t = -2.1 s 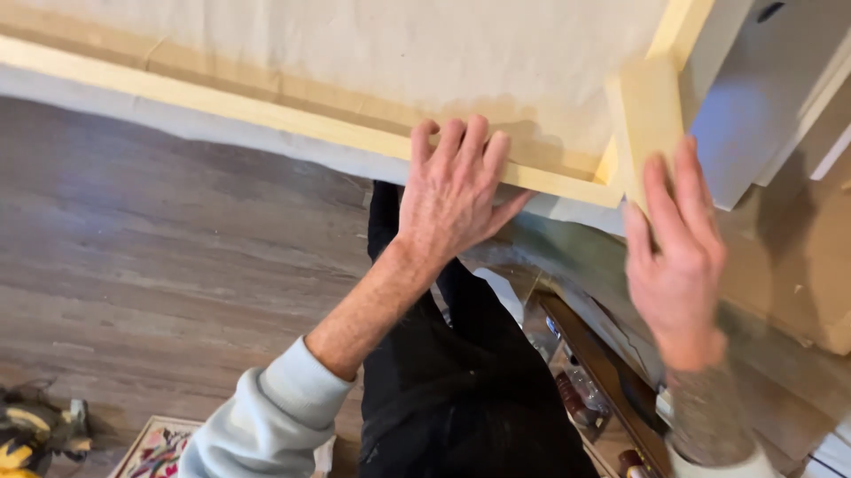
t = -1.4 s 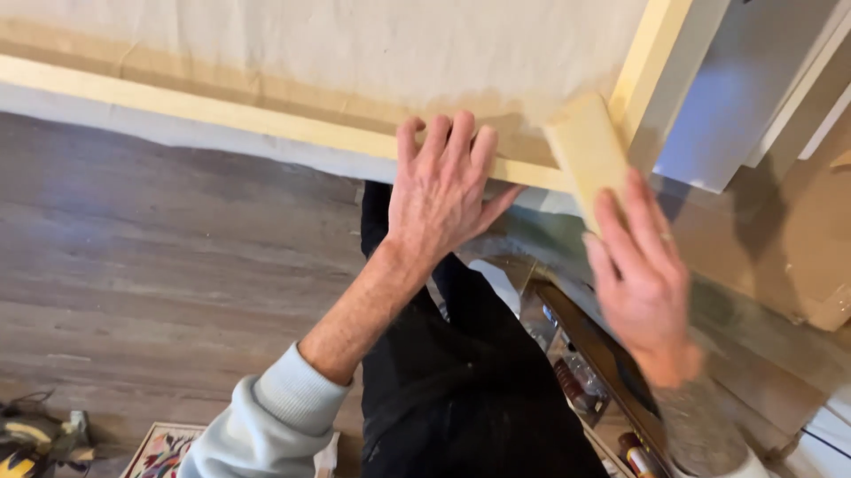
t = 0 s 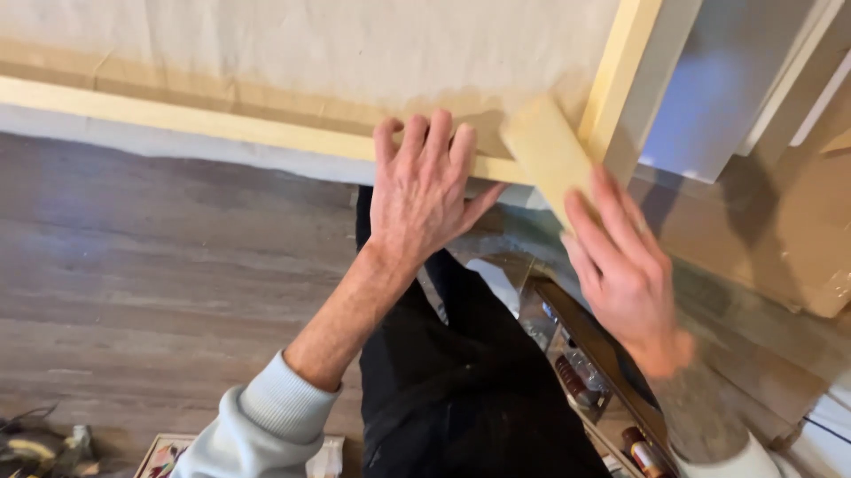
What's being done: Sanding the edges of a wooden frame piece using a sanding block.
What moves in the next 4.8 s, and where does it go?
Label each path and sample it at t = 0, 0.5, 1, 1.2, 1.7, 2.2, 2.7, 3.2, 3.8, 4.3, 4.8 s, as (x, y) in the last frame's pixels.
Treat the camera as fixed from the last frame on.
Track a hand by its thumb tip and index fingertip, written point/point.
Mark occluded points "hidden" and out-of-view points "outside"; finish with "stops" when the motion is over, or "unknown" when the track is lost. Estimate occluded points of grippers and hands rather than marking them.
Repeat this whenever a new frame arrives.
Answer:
tan sanding block: (561, 173) (608, 125) (614, 146) (573, 166) (558, 162) (580, 131) (627, 138) (591, 183) (611, 167) (569, 178) (575, 146)
right hand: (587, 224)/(591, 187) (568, 210)/(585, 172) (572, 207)/(592, 170) (571, 209)/(592, 175) (569, 220)/(588, 186) (578, 216)/(594, 181) (586, 215)/(593, 196) (591, 217)/(600, 196) (587, 219)/(605, 191) (582, 217)/(593, 199) (583, 211)/(588, 199)

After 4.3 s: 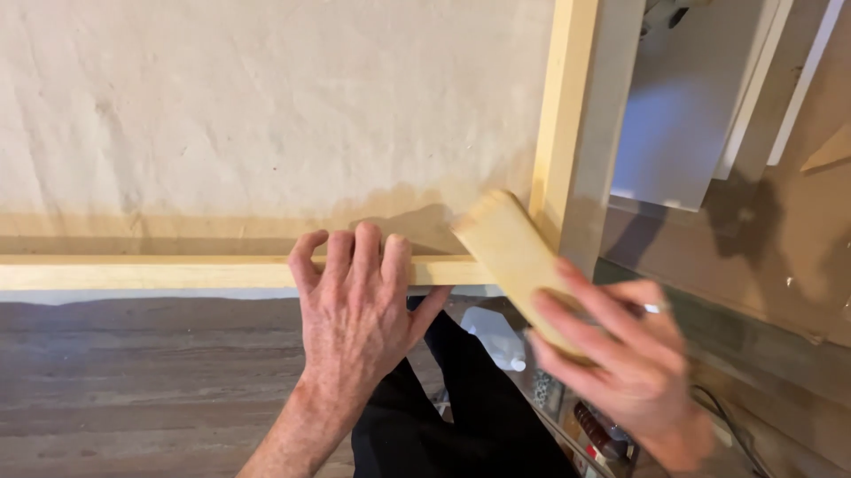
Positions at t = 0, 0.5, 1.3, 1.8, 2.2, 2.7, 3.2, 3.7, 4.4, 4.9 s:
tan sanding block: (527, 274) (528, 237) (586, 242) (533, 279) (579, 235) (536, 308) (683, 357) (714, 357) (566, 224) (599, 232)
left hand: (445, 289)/(390, 263) (443, 290)/(385, 267) (449, 287)/(389, 261) (449, 284)/(391, 259) (446, 286)/(390, 260) (437, 287)/(392, 257) (466, 335)/(464, 289) (597, 401)/(622, 366) (433, 298)/(436, 274) (431, 293)/(441, 272)
right hand: (548, 315)/(555, 298) (549, 308)/(550, 299) (556, 311)/(561, 304) (551, 315)/(550, 311) (550, 310)/(556, 294) (574, 358)/(582, 338) (672, 396)/(699, 360) (683, 390)/(707, 344) (548, 310)/(561, 279) (562, 310)/(566, 291)

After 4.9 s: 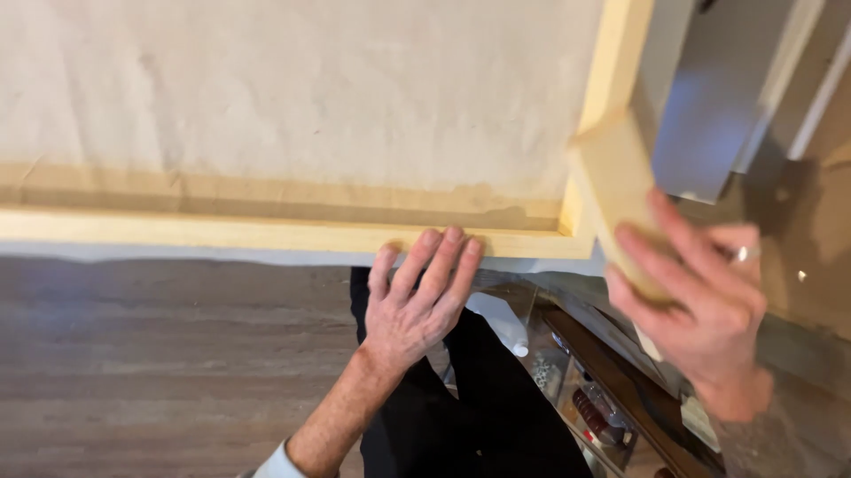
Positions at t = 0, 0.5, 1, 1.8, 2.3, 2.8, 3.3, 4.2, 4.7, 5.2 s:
tan sanding block: (628, 206) (587, 249) (540, 230) (589, 185) (599, 239) (531, 224) (595, 179) (565, 191) (607, 224) (543, 212)
right hand: (585, 283)/(592, 263) (597, 290)/(600, 275) (590, 286)/(583, 274) (586, 278)/(582, 267) (593, 289)/(590, 283) (581, 280)/(576, 268) (587, 270)/(580, 262) (578, 273)/(577, 268) (590, 279)/(595, 259) (574, 273)/(578, 255)

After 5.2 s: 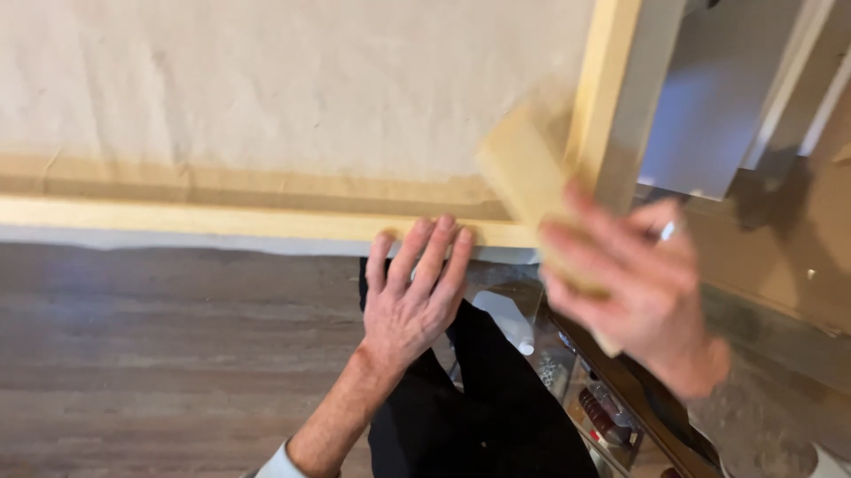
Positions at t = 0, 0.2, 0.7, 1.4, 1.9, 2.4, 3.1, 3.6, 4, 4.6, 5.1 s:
tan sanding block: (545, 202) (595, 183) (621, 220) (579, 193) hidden hidden (647, 364) (718, 338) (589, 183) (610, 171) (593, 192)
left hand: (455, 260)/(468, 229) (456, 257)/(466, 225) (454, 256)/(467, 226) (462, 265)/(457, 231) (461, 287)/(430, 244) (538, 298)/(529, 247) (561, 278)/(579, 232) (532, 271)/(557, 232) (467, 262)/(484, 231) (458, 262)/(486, 227) (446, 269)/(482, 229)
right hand: (573, 263)/(577, 244) (587, 265)/(588, 252) (614, 269)/(604, 271) (614, 276)/(601, 275) unknown

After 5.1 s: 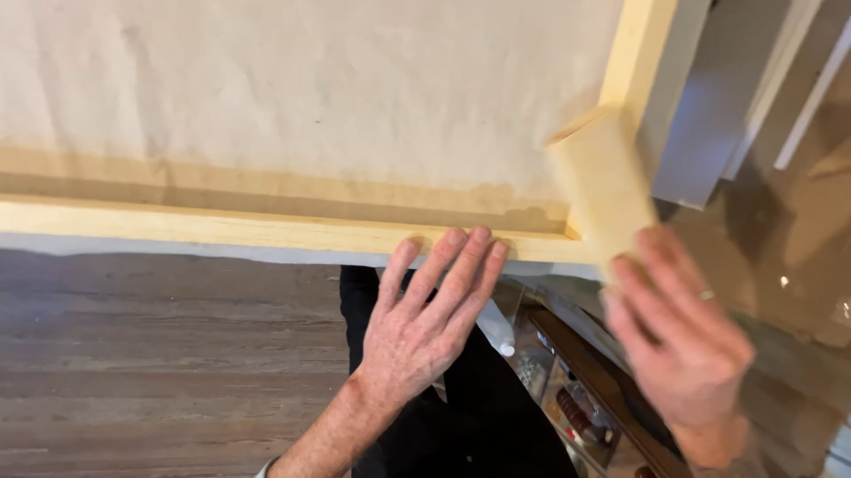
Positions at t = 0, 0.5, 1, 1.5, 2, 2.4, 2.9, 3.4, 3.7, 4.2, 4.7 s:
tan sanding block: (610, 206) (593, 199) (579, 207) (569, 194) (630, 170) (567, 188) (632, 175) (559, 223) (556, 229) (607, 167) (587, 209)
right hand: (599, 282)/(611, 257) (597, 274)/(610, 246) (602, 278)/(611, 258) (596, 277)/(608, 254) (596, 268)/(606, 246) (592, 275)/(602, 259) (607, 269)/(612, 258) (607, 281)/(604, 269) (605, 282)/(605, 275) (597, 279)/(599, 260) (600, 281)/(607, 260)

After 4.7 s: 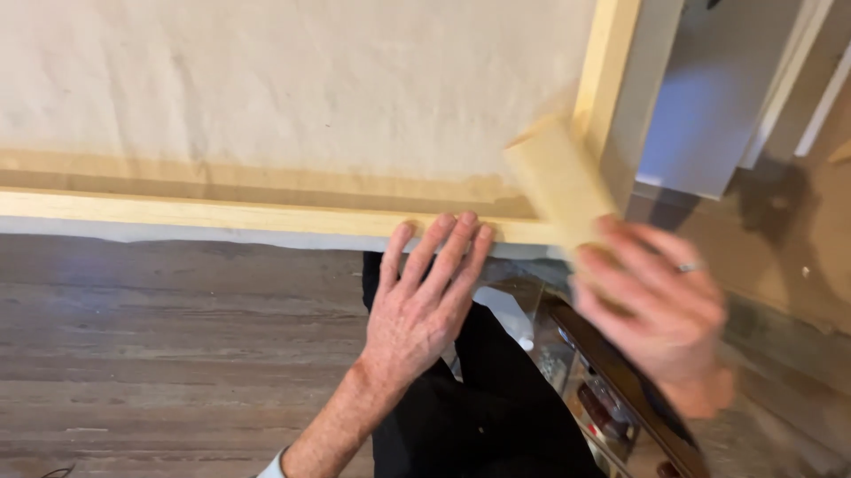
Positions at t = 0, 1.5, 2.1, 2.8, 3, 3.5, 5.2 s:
tan sanding block: (570, 199) (570, 222) (548, 218) (606, 204) (522, 209) (601, 178) hidden
left hand: (461, 279)/(485, 230) (463, 284)/(489, 233) (465, 283)/(491, 235) (457, 298)/(454, 245) (455, 299)/(451, 246) (451, 294)/(448, 244) (497, 294)/(480, 243)
right hand: (584, 264)/(588, 244) (596, 272)/(597, 260) (584, 273)/(587, 264) (600, 272)/(603, 262) (578, 275)/(580, 256) (592, 259)/(592, 253) unknown

